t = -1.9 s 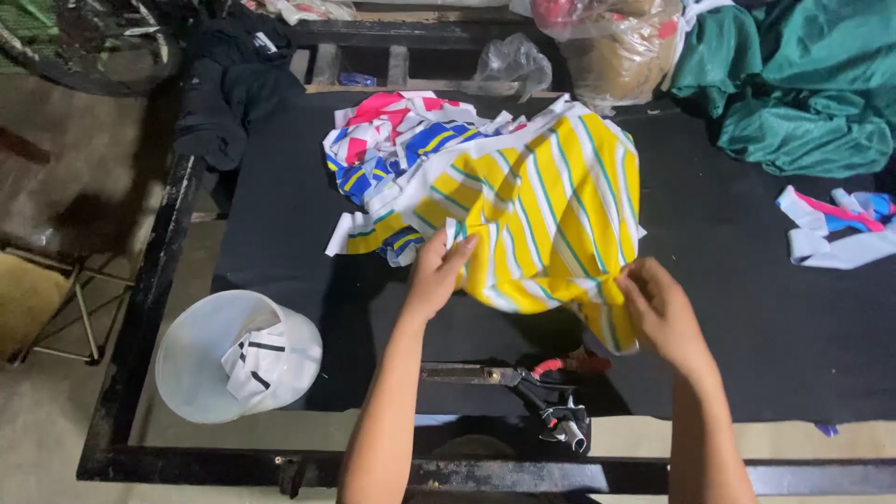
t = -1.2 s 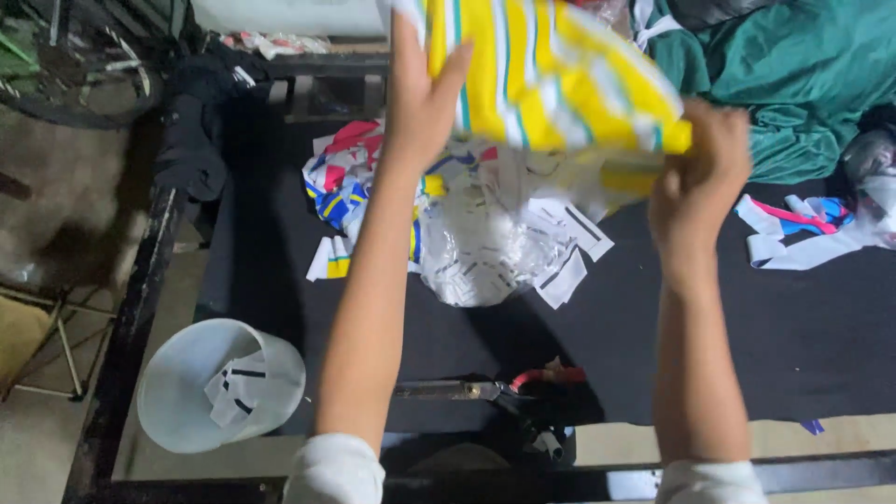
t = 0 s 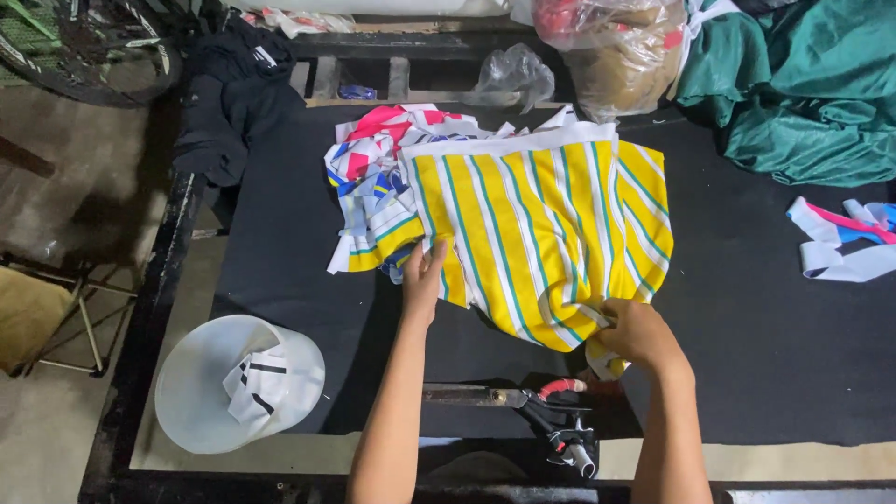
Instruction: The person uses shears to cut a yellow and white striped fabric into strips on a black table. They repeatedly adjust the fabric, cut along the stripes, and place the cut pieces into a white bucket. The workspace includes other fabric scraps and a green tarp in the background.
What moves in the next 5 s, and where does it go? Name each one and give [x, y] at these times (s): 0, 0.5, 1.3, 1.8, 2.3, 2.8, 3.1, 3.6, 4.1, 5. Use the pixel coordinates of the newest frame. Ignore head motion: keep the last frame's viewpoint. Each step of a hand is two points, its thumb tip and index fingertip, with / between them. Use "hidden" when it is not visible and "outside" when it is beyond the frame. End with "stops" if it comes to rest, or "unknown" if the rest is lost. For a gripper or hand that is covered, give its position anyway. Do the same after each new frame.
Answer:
left hand: [446, 229]/[437, 231] [441, 237]/[433, 230] [423, 266]/[436, 219] [415, 246]/[411, 211] [443, 250]/[418, 223] [498, 304]/[495, 289] [488, 281]/[471, 292] [486, 273]/[476, 285] [444, 252]/[444, 288] [424, 233]/[425, 268]
right hand: [597, 335]/[595, 315] [586, 306]/[596, 288] [469, 362]/[451, 330] [479, 358]/[458, 341] [526, 314]/[500, 285] [533, 313]/[508, 283] [523, 312]/[508, 281] [497, 322]/[488, 295] [490, 326]/[480, 314] [566, 381]/[550, 372]

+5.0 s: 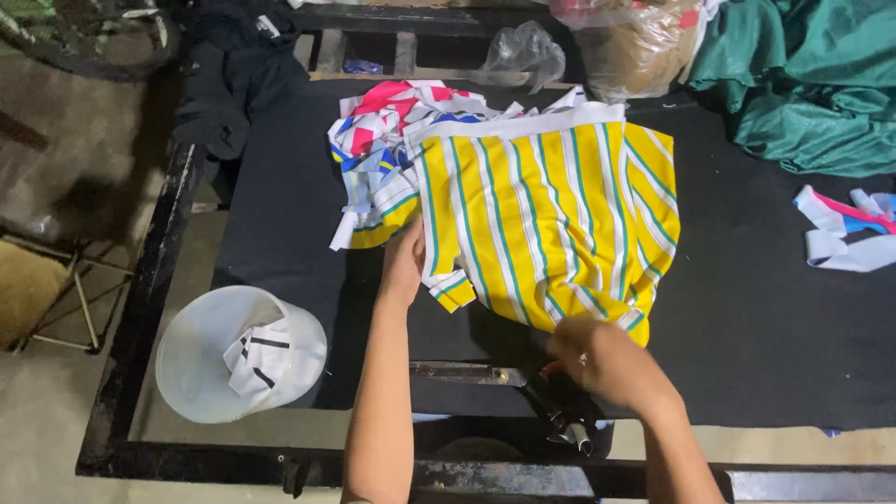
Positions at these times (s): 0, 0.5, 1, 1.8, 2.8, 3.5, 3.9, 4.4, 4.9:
large shears with red and black handles: [515, 377] [518, 376] [533, 383] [547, 372] [511, 352] [480, 299] stops
left hand: [428, 205]/[429, 242] [452, 237]/[434, 218] [437, 220]/[433, 217] [451, 228]/[451, 233] [442, 218]/[439, 207] [445, 215]/[440, 199] [450, 205]/[434, 207] [448, 206]/[442, 203] [444, 206]/[448, 205]
right hand: [567, 360]/[551, 351] [569, 414]/[541, 376] [593, 428]/[553, 379] [579, 417]/[553, 380] [521, 401]/[514, 362] [490, 333]/[487, 304] stops

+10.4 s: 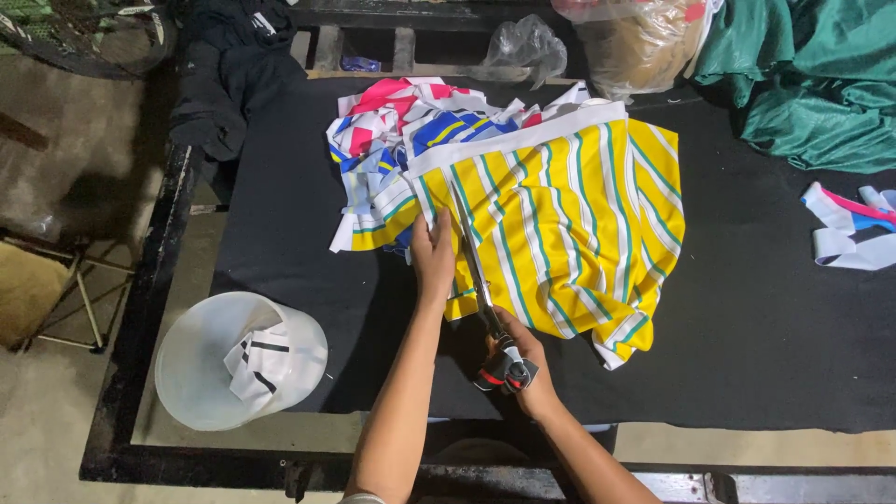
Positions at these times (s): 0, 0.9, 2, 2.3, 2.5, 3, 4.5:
left hand: [445, 216]/[442, 208] [432, 208]/[437, 210] [441, 200]/[431, 192] [441, 200]/[433, 191] [443, 201]/[435, 193] [445, 201]/[439, 194] [448, 204]/[446, 196]

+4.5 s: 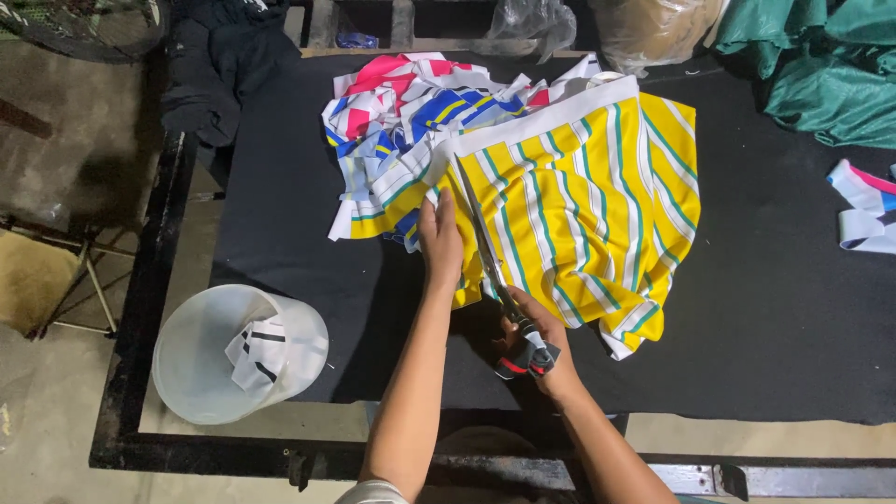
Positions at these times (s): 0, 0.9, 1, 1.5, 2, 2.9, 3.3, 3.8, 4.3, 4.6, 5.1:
left hand: [445, 192]/[444, 183] [437, 176]/[429, 180] [435, 177]/[432, 177] [426, 189]/[423, 179] [428, 193]/[423, 179] [437, 189]/[435, 178] [435, 193]/[432, 180] [432, 196]/[423, 181] [432, 194]/[422, 179] [436, 188]/[424, 177] [448, 189]/[445, 170]
right hand: [507, 323]/[502, 290] [508, 326]/[500, 295] [508, 325]/[501, 292] [509, 327]/[502, 291] [500, 323]/[493, 279] [508, 309]/[499, 269] [506, 315]/[500, 277] [503, 315]/[497, 279] [500, 316]/[498, 278] [500, 320]/[499, 277] [506, 318]/[506, 277]

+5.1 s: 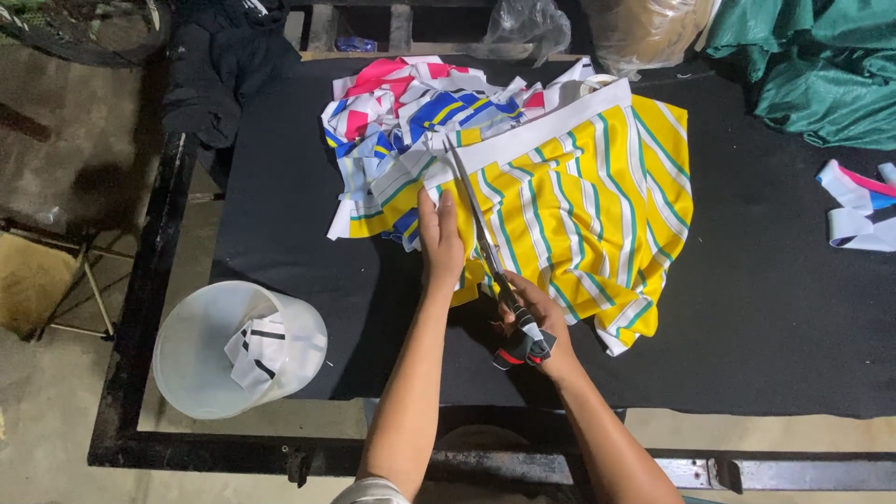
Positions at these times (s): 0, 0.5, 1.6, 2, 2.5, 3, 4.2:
yellow striped fabric: [568, 210] [582, 210] stops
large shears with red and black handles: [498, 274] [512, 268] [513, 266] [515, 269] [515, 270] [513, 270] [442, 307]
left hand: [445, 186]/[443, 168] [469, 195]/[468, 177] [470, 197]/[471, 183] [464, 198]/[466, 185] [455, 199]/[457, 185] [449, 197]/[452, 185] [462, 213]/[450, 166]
right hand: [504, 313]/[503, 274] [513, 310]/[508, 269] [521, 306]/[515, 264] [514, 305]/[518, 264] [514, 305]/[519, 264] [514, 305]/[516, 265] [484, 343]/[493, 293]

